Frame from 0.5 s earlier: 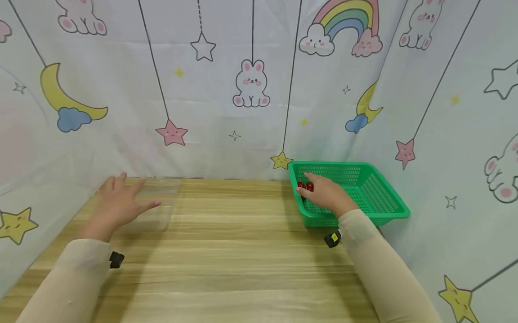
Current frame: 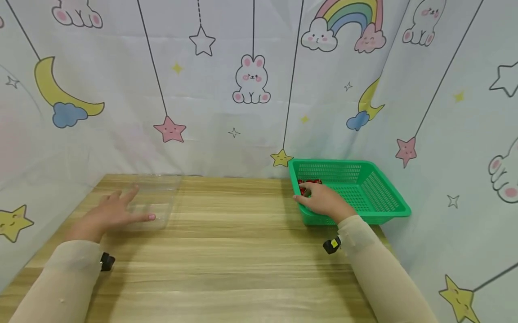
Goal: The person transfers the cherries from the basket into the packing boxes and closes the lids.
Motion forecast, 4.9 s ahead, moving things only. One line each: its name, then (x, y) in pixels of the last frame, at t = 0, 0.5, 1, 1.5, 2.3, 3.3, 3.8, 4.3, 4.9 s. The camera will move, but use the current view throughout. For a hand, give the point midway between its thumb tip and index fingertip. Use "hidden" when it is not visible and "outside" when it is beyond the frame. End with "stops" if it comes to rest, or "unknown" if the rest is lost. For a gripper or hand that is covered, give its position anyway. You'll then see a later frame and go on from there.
clear plastic clamshell box: (149, 198) (159, 198) (186, 199) (213, 198) (231, 199) (236, 202) stops
left hand: (143, 199) (154, 204) (186, 203) (212, 203) (230, 204) (222, 201) stops
right hand: (291, 190) (290, 192) (290, 193) (290, 193) (290, 193) (290, 193) (290, 193) (292, 192) (308, 176)

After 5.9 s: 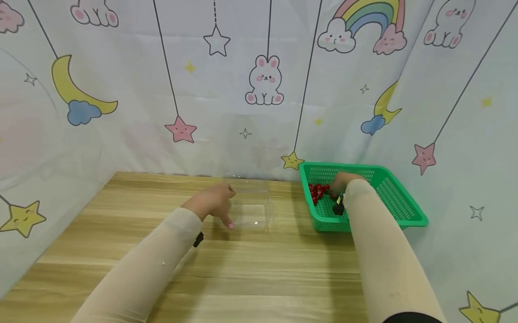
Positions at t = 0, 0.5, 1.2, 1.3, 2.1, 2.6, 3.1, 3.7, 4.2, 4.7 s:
red cherry: (333, 195) (333, 197) (333, 174) (330, 171) (260, 196) (238, 215) (233, 219) stops
right hand: (330, 192) (326, 195) (324, 173) (321, 168) (255, 197) (234, 215) (229, 218) (251, 199) (287, 178) (316, 171)

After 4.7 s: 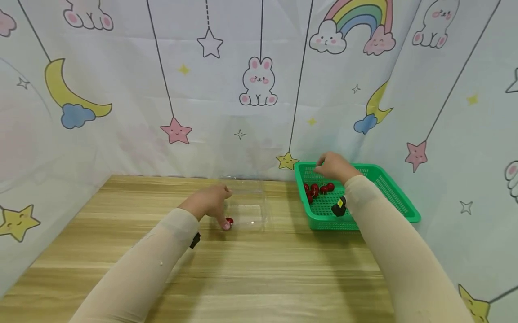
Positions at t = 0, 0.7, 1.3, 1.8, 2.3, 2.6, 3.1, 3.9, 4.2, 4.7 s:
red cherry: (330, 187) (330, 187) (329, 188) (331, 194) (332, 189) (327, 182) (300, 174) (246, 212) (234, 219) (232, 220)
right hand: (310, 170) (321, 184) (321, 185) (326, 193) (327, 187) (322, 182) (293, 174) (242, 213) (233, 219) (228, 220)

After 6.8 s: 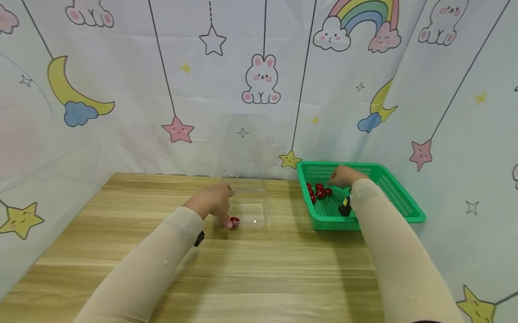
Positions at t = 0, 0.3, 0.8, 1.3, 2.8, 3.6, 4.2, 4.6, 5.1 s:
red cherry: (329, 192) (329, 192) (329, 193) (327, 182) (243, 204) (235, 211) stops
right hand: (322, 184) (320, 188) (319, 192) (318, 180) (239, 203) (235, 205) (275, 181) (305, 171) (317, 178)

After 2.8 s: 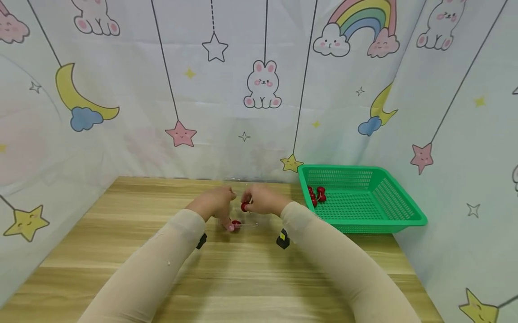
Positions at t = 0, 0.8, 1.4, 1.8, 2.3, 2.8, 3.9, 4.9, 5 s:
red cherry: (322, 198) (322, 198) (322, 198) (322, 198) (322, 198) (321, 198) (321, 190) (268, 188) (261, 194)
right hand: (240, 206) (237, 208) (277, 184) (306, 174) (318, 181) (313, 193) (313, 184) (262, 191) (256, 196)

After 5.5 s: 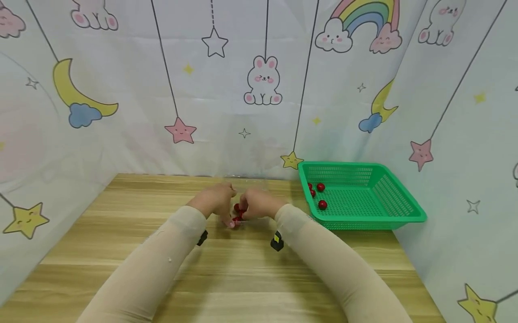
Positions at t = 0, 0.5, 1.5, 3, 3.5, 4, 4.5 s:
red cherry: (322, 205) (322, 205) (322, 205) (322, 204) (322, 192) (305, 180) (266, 196)
right hand: (239, 214) (238, 208) (301, 176) (315, 203) (314, 192) (296, 179) (261, 199)

